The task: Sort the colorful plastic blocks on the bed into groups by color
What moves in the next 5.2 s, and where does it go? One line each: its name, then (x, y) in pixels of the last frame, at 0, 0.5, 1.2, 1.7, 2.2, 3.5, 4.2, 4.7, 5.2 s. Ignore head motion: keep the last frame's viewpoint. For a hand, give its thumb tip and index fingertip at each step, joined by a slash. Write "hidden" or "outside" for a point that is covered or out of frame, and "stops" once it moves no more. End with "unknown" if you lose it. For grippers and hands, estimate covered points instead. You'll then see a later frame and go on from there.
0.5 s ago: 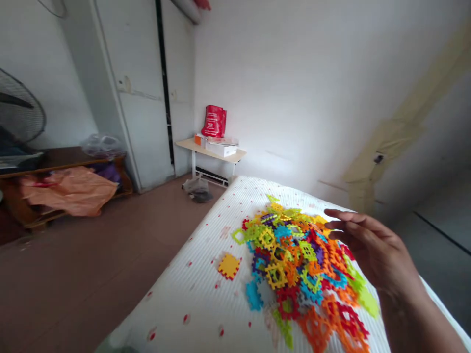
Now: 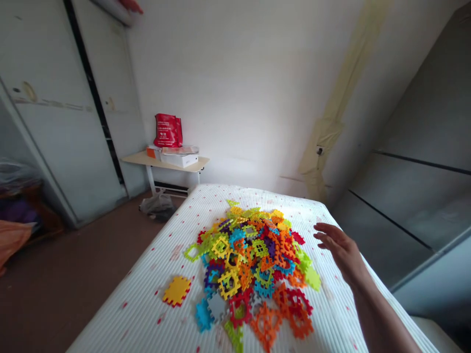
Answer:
pile of colorful plastic blocks: (249, 265) (249, 265) (236, 260) (235, 256) (235, 245) (220, 262) (222, 260) (225, 260) (227, 262)
right hand: (320, 233)/(317, 227) (320, 251)/(320, 247) (254, 225)/(259, 220) (243, 219)/(245, 210) unknown

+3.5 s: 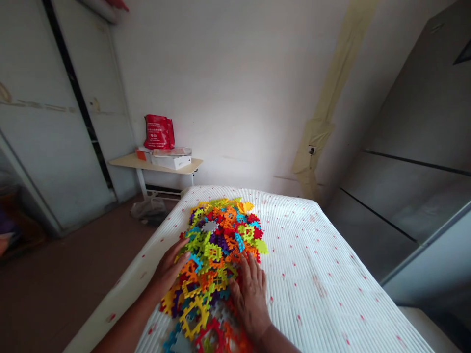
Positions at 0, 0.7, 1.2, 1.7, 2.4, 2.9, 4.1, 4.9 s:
pile of colorful plastic blocks: (213, 267) (216, 264) (219, 265) (221, 267) (220, 263) (219, 264) (218, 265) (220, 259)
left hand: (187, 253)/(188, 241) (177, 325)/(186, 298) (191, 315)/(196, 277) (182, 298)/(181, 271) (195, 242)/(191, 233) (193, 244)/(191, 231) (201, 248)/(198, 232) (226, 260)/(231, 236)
right hand: (235, 282)/(241, 258) (280, 258)/(279, 250) (274, 261)/(272, 253) (266, 270)/(264, 258) (266, 272)/(261, 261) (266, 271)/(261, 264) (266, 268)/(260, 266) (263, 254)/(260, 251)

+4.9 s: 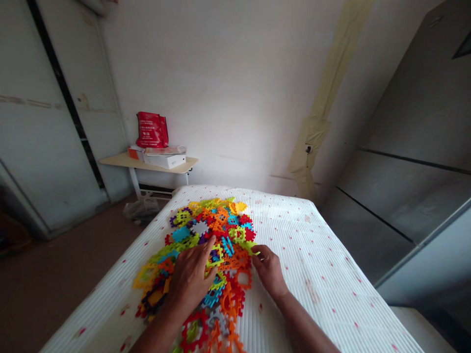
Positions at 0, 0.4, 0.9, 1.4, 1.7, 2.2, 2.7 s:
pile of colorful plastic blocks: (202, 265) (206, 244) stops
lime green square block: (250, 248) (251, 247) (287, 221) (301, 219) stops
red square block: (249, 235) (249, 235) (249, 235) (249, 235) (249, 235) (251, 233) (278, 229)
left hand: (212, 264)/(217, 238) (215, 272)/(220, 259) stops
right hand: (253, 257)/(250, 253) (250, 252)/(255, 245) (284, 225)/(289, 218) (303, 223)/(303, 219) (299, 223)/(300, 220) (253, 237)/(254, 234) (284, 234)/(283, 233)

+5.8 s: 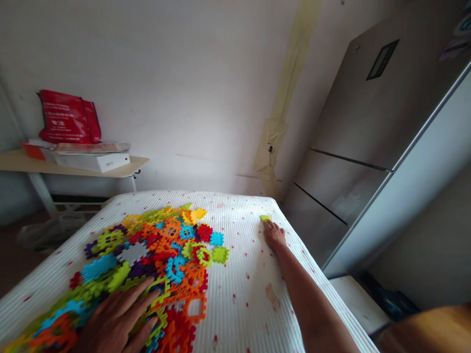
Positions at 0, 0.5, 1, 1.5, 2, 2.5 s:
right hand: (266, 230)/(264, 222) (263, 220)/(266, 219) (266, 230)/(268, 228) (237, 231)/(237, 224) (228, 242)/(224, 236) (230, 238)/(226, 238)

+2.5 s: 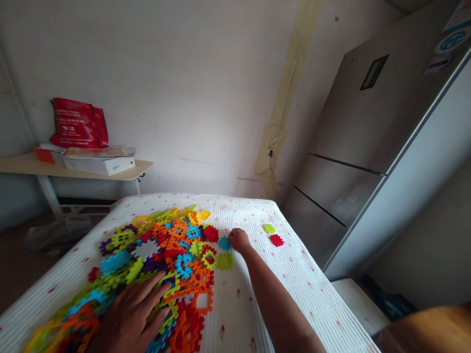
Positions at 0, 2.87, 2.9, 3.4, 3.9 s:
light blue square block: (225, 243) hidden hidden (281, 251) (283, 251)
right hand: (233, 238)/(229, 238) (274, 240)/(281, 241) (275, 240)/(282, 240) (279, 255)/(285, 251) (280, 255)/(285, 251)

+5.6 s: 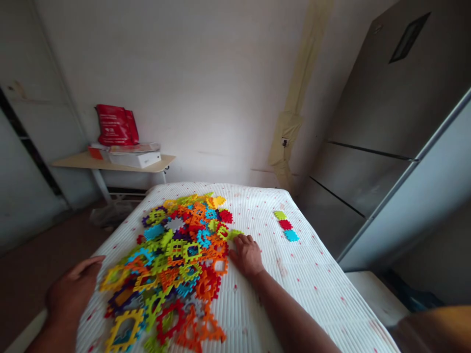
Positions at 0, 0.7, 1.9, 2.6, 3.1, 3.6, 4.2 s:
left hand: (95, 264)/(100, 265) (96, 264)/(101, 261) (123, 247)/(125, 244) (114, 255)/(118, 255) unknown
right hand: (231, 251)/(233, 244) (234, 250)/(232, 244) (237, 251)/(233, 248) (234, 232)/(230, 229) (209, 207)/(211, 203) (211, 207)/(215, 202) (228, 202)/(226, 202)

